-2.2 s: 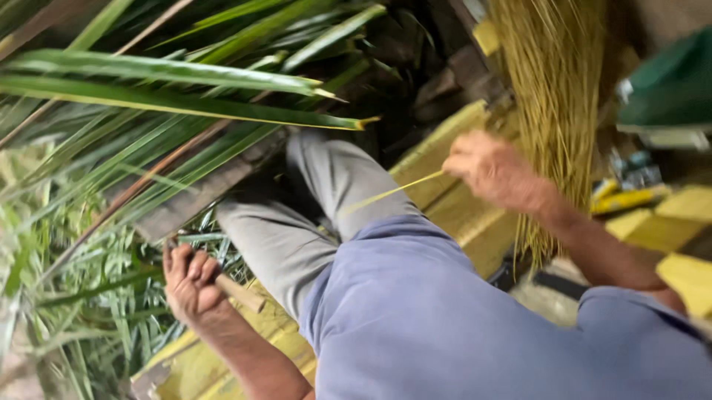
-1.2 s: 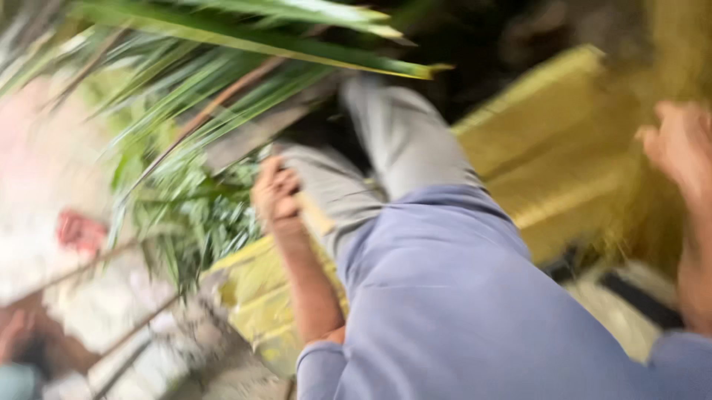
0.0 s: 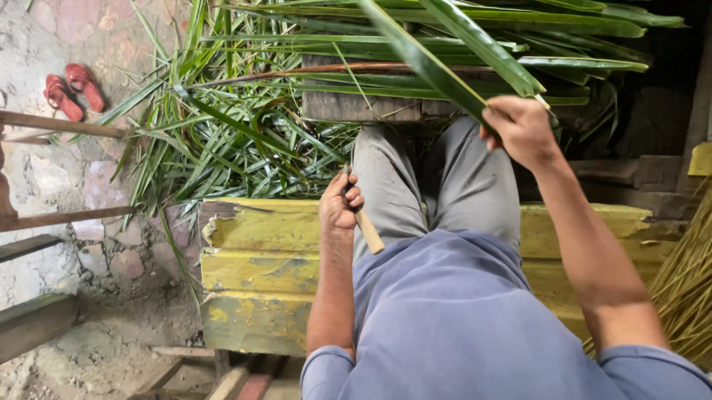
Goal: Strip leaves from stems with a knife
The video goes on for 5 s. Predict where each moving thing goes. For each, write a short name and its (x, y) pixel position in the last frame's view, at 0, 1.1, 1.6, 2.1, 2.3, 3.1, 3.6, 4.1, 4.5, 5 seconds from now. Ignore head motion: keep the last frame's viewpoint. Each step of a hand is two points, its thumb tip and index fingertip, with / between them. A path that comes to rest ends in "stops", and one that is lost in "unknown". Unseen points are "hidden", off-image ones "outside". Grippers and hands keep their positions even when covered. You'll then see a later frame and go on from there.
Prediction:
knife with wooden handle: (360, 214) (417, 217) (415, 219) (412, 219) (412, 218) (411, 215) (415, 210) (410, 209) (397, 203) (354, 184)
long palm leaflet with yellow-green midrib: (428, 67) (365, 112) (361, 112) (361, 113) (361, 112) (363, 111) (357, 112) (345, 114) (342, 126) (338, 156)
left hand: (347, 173)/(350, 169) (426, 178)/(427, 166) (424, 178)/(427, 166) (424, 178)/(427, 167) (424, 178)/(427, 167) (425, 176)/(429, 165) (429, 168)/(426, 162) (426, 172)/(420, 164) (413, 167)/(408, 160) (361, 145)/(352, 141)
right hand: (485, 115)/(477, 116) (440, 173)/(434, 175) (441, 175)/(434, 172) (441, 176)/(432, 174) (440, 176)/(431, 177) (443, 175)/(434, 176) (441, 177)/(431, 179) (447, 174)/(440, 176) (459, 191)/(448, 189) (502, 216)/(492, 221)

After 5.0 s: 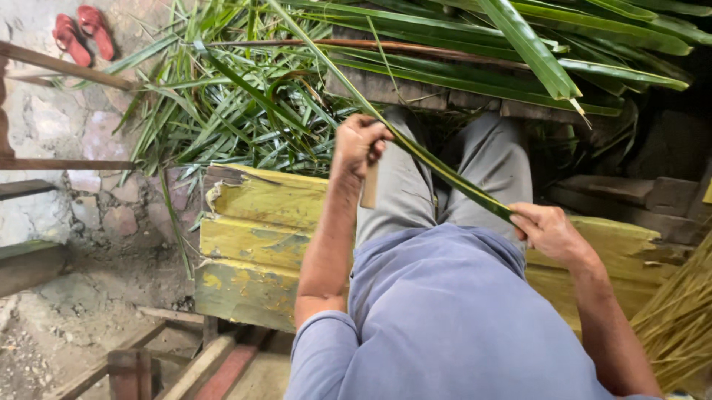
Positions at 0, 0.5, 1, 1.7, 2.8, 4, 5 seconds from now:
knife with wooden handle: (372, 167) (377, 180) (367, 193) (263, 196) (410, 207) (407, 182) (382, 195)
long palm leaflet with yellow-green midrib: (384, 126) (397, 147) (386, 164) (515, 62) (433, 125) (376, 88) (466, 62)
left hand: (384, 128)/(376, 122) (374, 135)/(366, 131) (359, 154)/(347, 153) (241, 186)/(242, 184) (422, 154)/(415, 165) (418, 137)/(410, 139) (397, 154)/(404, 147)
right hand: (516, 219)/(505, 222) (563, 240)/(561, 221) (407, 175)/(414, 184) (514, 75)/(513, 100) (490, 200)/(489, 196) (457, 158)/(456, 157) (526, 179)/(522, 164)

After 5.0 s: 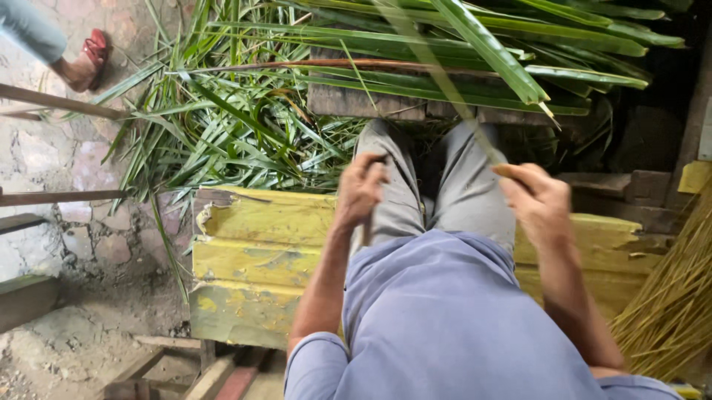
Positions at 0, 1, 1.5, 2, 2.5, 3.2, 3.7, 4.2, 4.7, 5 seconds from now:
knife with wooden handle: (367, 206) (415, 220) (415, 217) (381, 195) (405, 225) (408, 220) (351, 189) (339, 195) (402, 230) (405, 224)
long palm leaflet with yellow-green midrib: (436, 73) (387, 98) (376, 107) (382, 124) (387, 114) (374, 113) (343, 128) (389, 126) (376, 117) (375, 116)
left hand: (378, 165)/(386, 158) (437, 175)/(441, 163) (433, 172)/(435, 160) (387, 151)/(384, 139) (430, 185)/(434, 169) (430, 178)/(433, 164) (356, 148)/(353, 129) (343, 153)/(336, 153) (423, 190)/(428, 173) (425, 184)/(427, 169)
right hand: (504, 181)/(499, 167) (452, 174)/(448, 172) (452, 177)/(445, 177) (460, 190)/(452, 187) (448, 180)/(446, 181) (443, 181)/(442, 176) (454, 203)/(451, 198) (464, 191)/(461, 191) (443, 185)/(440, 184) (438, 179)/(439, 180)

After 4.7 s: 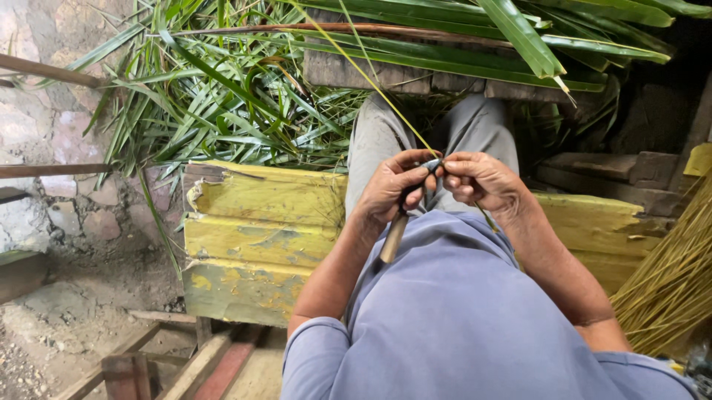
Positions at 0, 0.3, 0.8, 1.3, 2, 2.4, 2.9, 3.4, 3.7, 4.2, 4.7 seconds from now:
knife with wooden handle: (403, 211) (406, 205) (385, 187) (316, 149) (407, 209) (390, 189) (338, 152) (396, 185) (390, 183) stops
long palm leaflet with yellow-green midrib: (378, 90) (378, 89) (372, 95) (380, 132) (361, 89) (355, 92) (380, 127) (380, 106) (365, 99) (366, 96) (376, 92)
left hand: (427, 170)/(432, 152) (428, 164)/(432, 147) (398, 138)/(399, 120) (310, 101)/(309, 82) (426, 168)/(428, 152) (403, 146)/(403, 132) (336, 108)/(332, 95) (400, 136)/(396, 124) (390, 136)/(375, 118) (396, 137)/(397, 119) (398, 132)/(401, 114)
right hand: (447, 165)/(444, 164) (442, 159)/(443, 160) (452, 174)/(452, 173) (487, 200)/(483, 201) (447, 167)/(447, 168) (459, 179)/(457, 175) (505, 212)/(502, 214) (458, 172)/(454, 166) (455, 172)/(452, 165) (457, 179)/(452, 174) (458, 181)/(454, 175)

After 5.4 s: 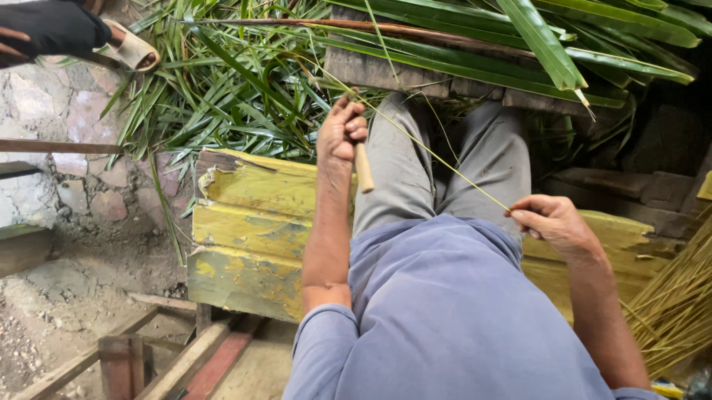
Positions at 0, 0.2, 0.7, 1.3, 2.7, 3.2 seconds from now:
knife with wooden handle: (359, 143) (338, 136) (303, 135) (418, 202) (405, 189) (410, 187)
long palm leaflet with yellow-green midrib: (408, 136) (421, 150) (451, 110) (401, 94) (412, 107) (402, 110)
left hand: (352, 104)/(353, 93) (329, 98)/(330, 87) (290, 98)/(283, 94) (442, 159)/(445, 138) (422, 145)/(418, 131) (421, 141)/(424, 128)
right hand: (514, 214)/(507, 215) (530, 221)/(523, 222) (542, 209)/(538, 207) (474, 173)/(471, 171) (495, 192)/(491, 186) (488, 193)/(484, 187)

